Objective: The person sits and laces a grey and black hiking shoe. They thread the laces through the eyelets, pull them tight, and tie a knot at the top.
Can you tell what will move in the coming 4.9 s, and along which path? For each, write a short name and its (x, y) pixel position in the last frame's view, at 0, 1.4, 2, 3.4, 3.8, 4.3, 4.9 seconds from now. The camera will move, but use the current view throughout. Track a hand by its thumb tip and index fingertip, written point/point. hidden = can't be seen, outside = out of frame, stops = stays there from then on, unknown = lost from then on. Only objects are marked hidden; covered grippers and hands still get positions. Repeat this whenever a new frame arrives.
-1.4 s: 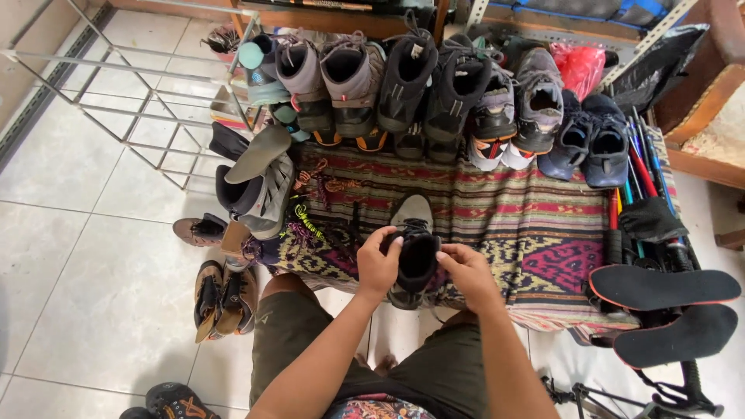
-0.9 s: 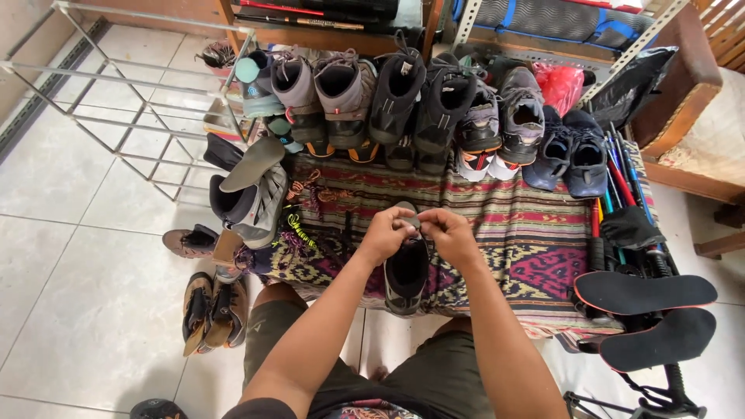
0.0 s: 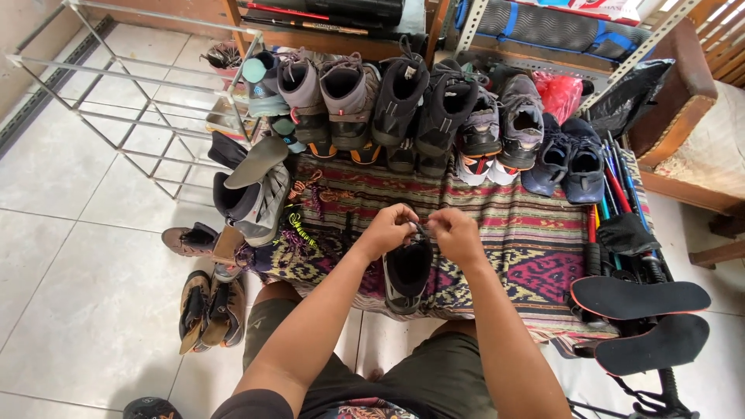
left hand: (412, 227)/(418, 221) (419, 232)/(412, 229) (422, 225)/(412, 224) (400, 252)/(404, 256) (412, 253)/(407, 247) (398, 206)/(398, 210) (406, 239)/(423, 238)
right hand: (430, 228)/(428, 221) (427, 236)/(426, 229) (420, 241)/(425, 238) (474, 238)/(467, 225) (481, 289)/(472, 273) (439, 272)/(436, 269) (434, 270)/(430, 264)

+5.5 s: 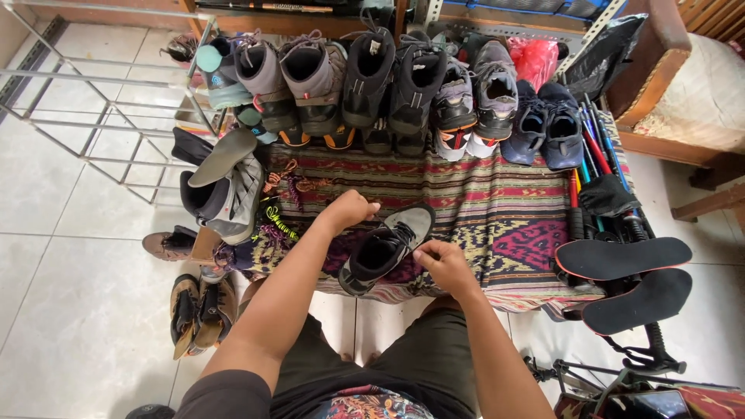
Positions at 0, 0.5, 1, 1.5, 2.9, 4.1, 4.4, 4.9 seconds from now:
left hand: (379, 207)/(373, 220) (417, 239)/(412, 242) (402, 229)/(399, 235) (409, 231)/(407, 238) (411, 250)/(409, 244) (401, 223)/(402, 224) (397, 229)/(398, 226) (404, 225)/(403, 233)
right hand: (419, 253)/(415, 258) (429, 236)/(420, 238) (408, 239)/(407, 236) (403, 240)/(405, 239) (428, 231)/(431, 220) (397, 231)/(397, 229) (396, 232)/(397, 229) (395, 237)/(404, 238)

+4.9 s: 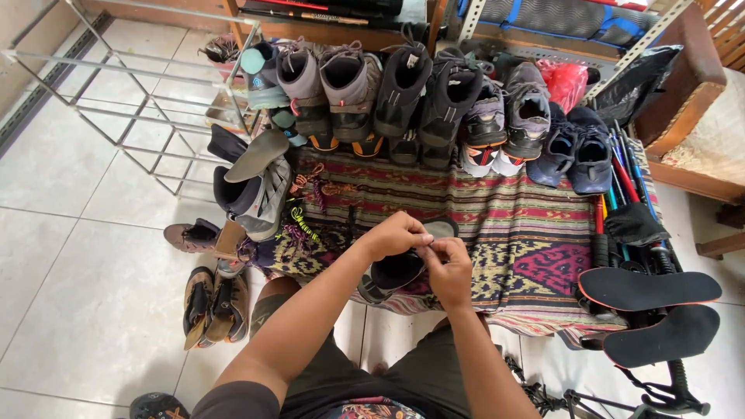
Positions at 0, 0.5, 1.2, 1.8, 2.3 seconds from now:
grey and black hiking shoe: (400, 265) (405, 260) (403, 259) (438, 259) (520, 240)
left hand: (429, 238)/(427, 246) (416, 223)/(405, 236) (394, 236)/(386, 247) (418, 242)/(414, 248) (398, 251)/(384, 233)
right hand: (420, 249)/(429, 251) (440, 275)/(446, 277) (411, 248)/(420, 249) (414, 303)/(441, 276) (503, 283)/(532, 280)

